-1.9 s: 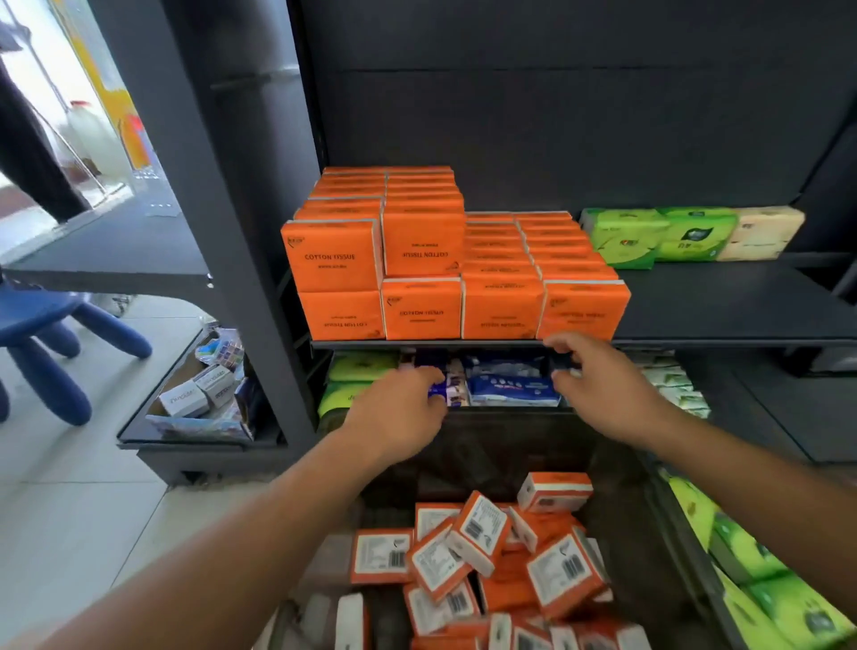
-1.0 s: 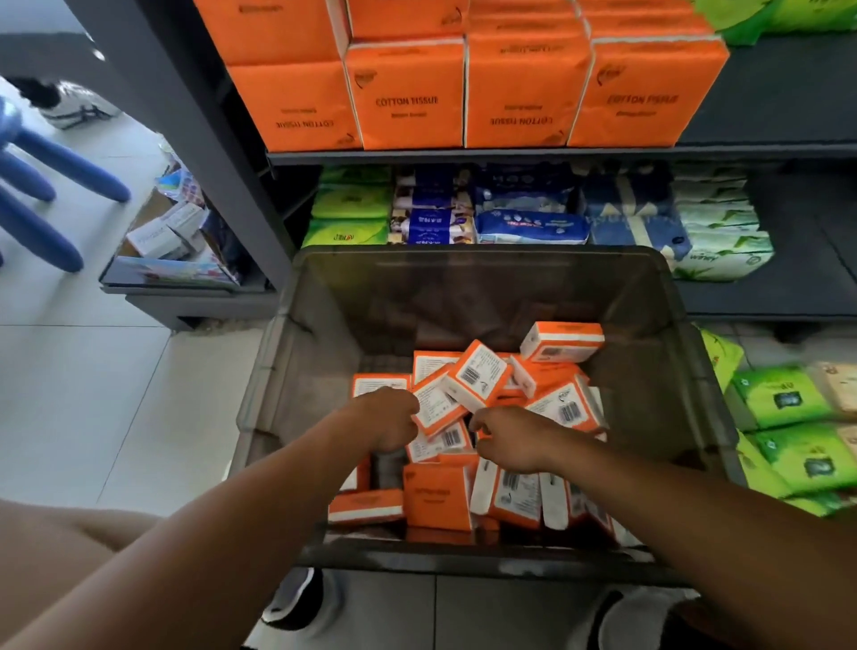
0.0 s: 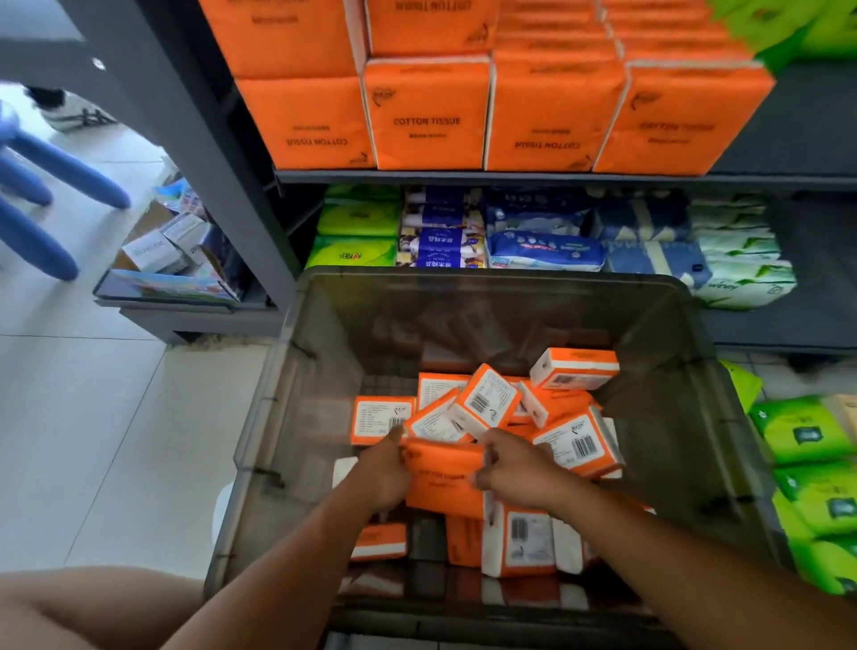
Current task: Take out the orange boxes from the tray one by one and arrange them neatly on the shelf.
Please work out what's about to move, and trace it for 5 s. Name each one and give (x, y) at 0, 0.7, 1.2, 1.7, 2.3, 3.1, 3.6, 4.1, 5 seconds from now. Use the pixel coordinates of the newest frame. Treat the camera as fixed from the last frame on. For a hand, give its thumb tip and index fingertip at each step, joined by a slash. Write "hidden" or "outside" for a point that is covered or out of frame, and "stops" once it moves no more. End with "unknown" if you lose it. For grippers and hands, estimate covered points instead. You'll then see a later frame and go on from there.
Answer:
orange cotton tissue pack: (443, 478) (531, 277) (508, 25) outside outside (418, 9) stops
left hand: (415, 466)/(418, 436) (462, 333)/(462, 305) (435, 118)/(438, 88) (381, 47)/outside (406, 129)/(385, 3) (399, 174)/(386, 71) (418, 302)/(423, 266) (428, 411)/(432, 397) (503, 485)/(504, 472)
right hand: (465, 474)/(471, 449) (570, 248)/(574, 222) (566, 51)/outside outside outside (583, 77)/outside (578, 264)/(568, 239) (570, 401)/(554, 382) (608, 479)/(579, 446)

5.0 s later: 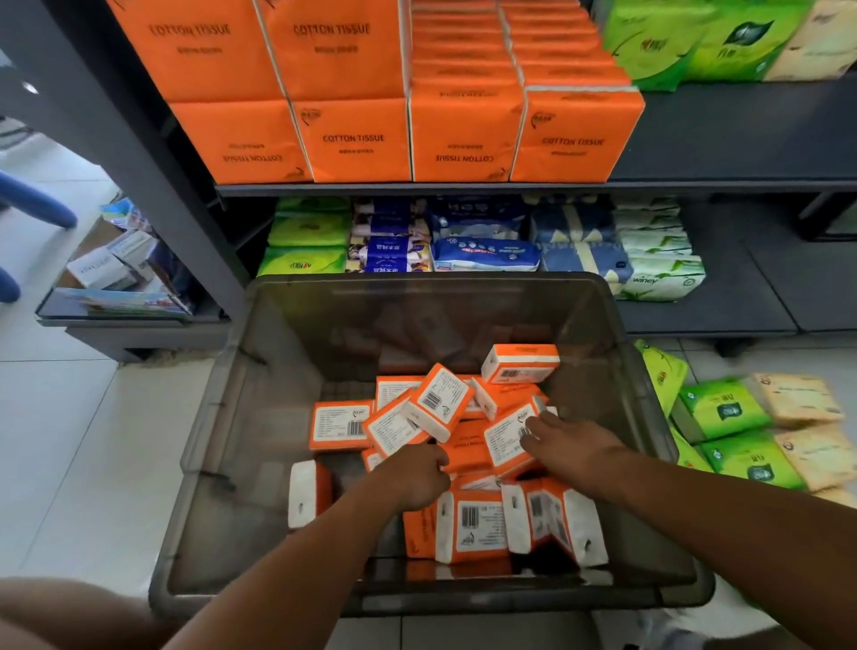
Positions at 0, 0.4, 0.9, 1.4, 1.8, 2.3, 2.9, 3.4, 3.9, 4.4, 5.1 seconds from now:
orange cotton tissue pack: (516, 437) (514, 437) (509, 433) (489, 406) (511, 293) (518, 76) outside outside outside outside outside
left hand: (451, 474)/(453, 463) (492, 457)/(490, 442) (473, 450)/(477, 433) (474, 445)/(475, 415) (464, 342)/(465, 330) (443, 137)/(434, 126) (494, 43)/outside (505, 15)/outside outside (492, 28)/(459, 21) (494, 26)/(461, 17)
right hand: (547, 462)/(523, 434) (534, 449)/(501, 432) (553, 489)/(523, 441) (500, 396)/(496, 372) (542, 226)/(541, 198) (599, 26)/outside outside outside outside outside outside

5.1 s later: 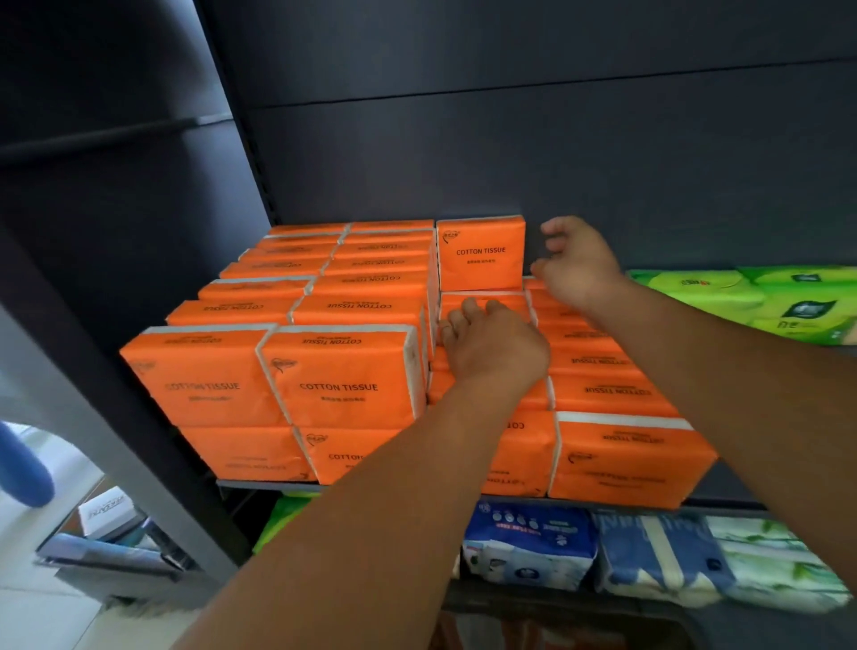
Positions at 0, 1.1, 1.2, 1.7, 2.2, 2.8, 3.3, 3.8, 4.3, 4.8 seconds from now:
orange cotton tissue pack: outside outside outside outside outside outside outside outside outside (513, 571)
left hand: (520, 327)/(487, 309) outside/(433, 619) outside/(414, 649) outside outside outside outside (304, 594)/outside outside/(344, 570) (417, 561)/(422, 517)
right hand: (536, 264)/(543, 227) outside/(630, 618) outside outside outside outside outside outside/(452, 613) (522, 587)/(515, 512) (595, 510)/(582, 432)

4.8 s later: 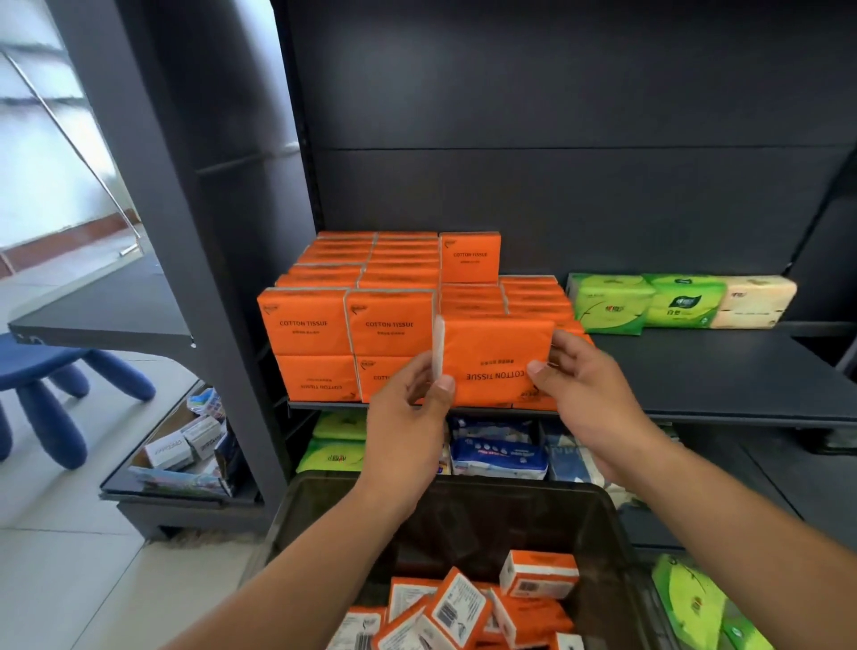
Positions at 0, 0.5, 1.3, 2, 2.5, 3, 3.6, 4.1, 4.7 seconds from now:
orange cotton tissue pack: (493, 359) (535, 304) (472, 265) stops
left hand: (450, 373)/(454, 351) (494, 308)/(505, 296) (500, 293)/(469, 263) (501, 297)/(484, 270) (512, 323)/(505, 302) (477, 417)/(475, 397) (432, 560)/(436, 538) (434, 622)/(430, 584) (468, 642)/(451, 587)
right hand: (530, 362)/(524, 325) (564, 310)/(570, 280) (496, 276)/(501, 257) (523, 284)/(512, 258) (553, 315)/(535, 279) (555, 439)/(536, 397) (522, 568)/(512, 536) (482, 614)/(478, 594) (492, 607)/(483, 593)

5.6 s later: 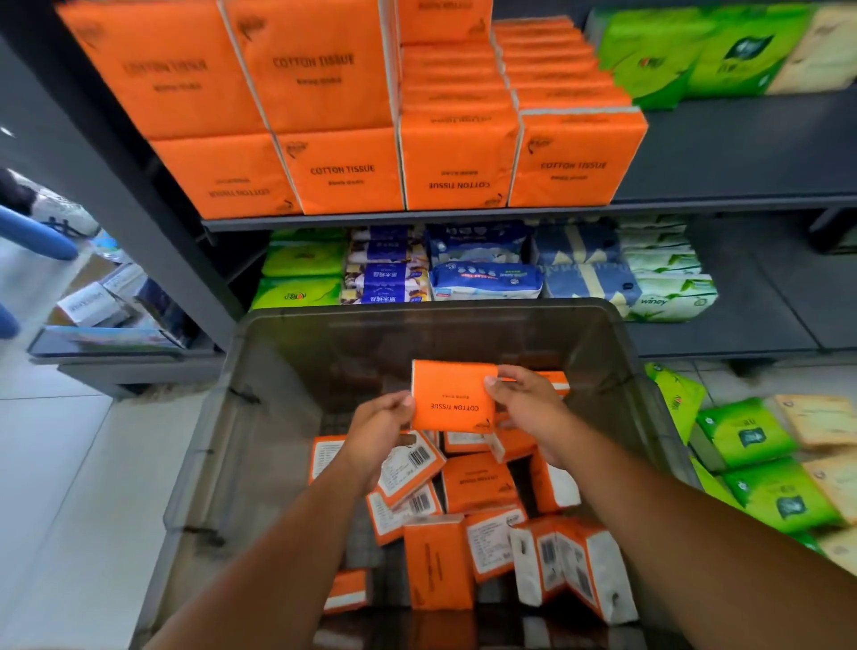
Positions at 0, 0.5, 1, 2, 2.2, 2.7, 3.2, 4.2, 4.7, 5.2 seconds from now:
orange cotton tissue pack: (454, 395) (454, 339) (475, 183) outside outside outside stops
left hand: (409, 401)/(423, 402) (402, 354)/(413, 337) (394, 188)/(417, 153) (498, 46)/outside (508, 55)/outside (492, 47)/outside (504, 31)/outside (372, 345)/(362, 317) (367, 431)/(362, 417) (379, 472)/(374, 468)
right hand: (485, 376)/(488, 370) (497, 312)/(498, 299) (546, 149)/(541, 121) outside outside outside outside (486, 307)/(476, 271) (446, 414)/(438, 391) (433, 451)/(431, 437)

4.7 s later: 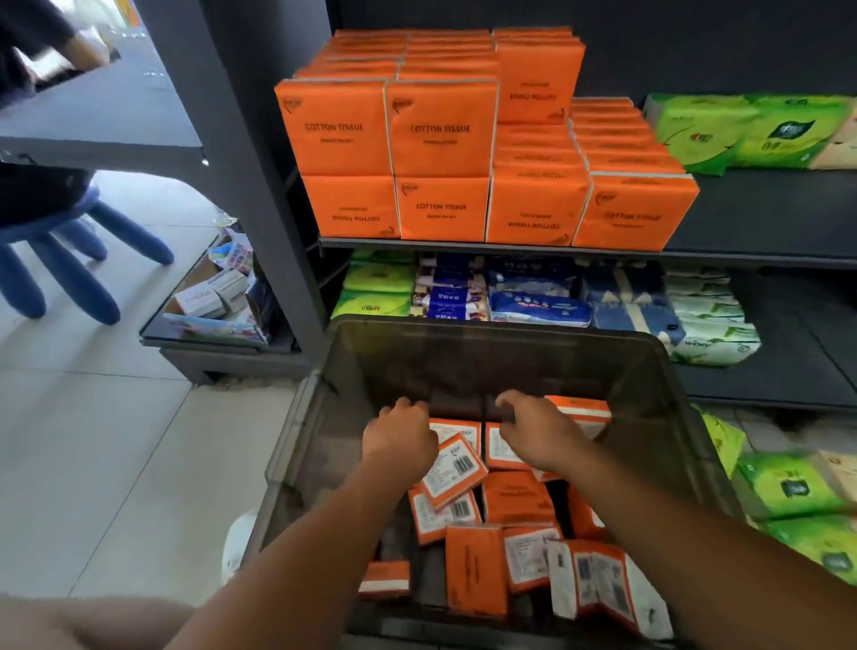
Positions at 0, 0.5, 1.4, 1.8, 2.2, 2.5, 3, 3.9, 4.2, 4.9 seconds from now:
orange cotton tissue pack: (453, 469) (447, 462) (451, 377) (485, 348) (511, 306) (527, 255) (579, 160) (579, 55) (549, 70) (550, 75)
left hand: (431, 426)/(425, 415) (430, 472)/(424, 469) (427, 396)/(419, 380) (457, 385)/(444, 339) (463, 302)/(473, 294) (475, 255)/(461, 238) (518, 178)/(505, 137) (598, 125)/(561, 61) (580, 131)/(551, 71) (584, 134)/(563, 115)
right hand: (502, 420)/(494, 400) (479, 459)/(477, 448) (487, 390)/(472, 375) (532, 323)/(521, 319) (567, 248)/(548, 266) (586, 224)/(577, 197) (609, 164)/(628, 97) (599, 81)/(619, 38) (566, 96)/(586, 60) (612, 104)/(610, 78)

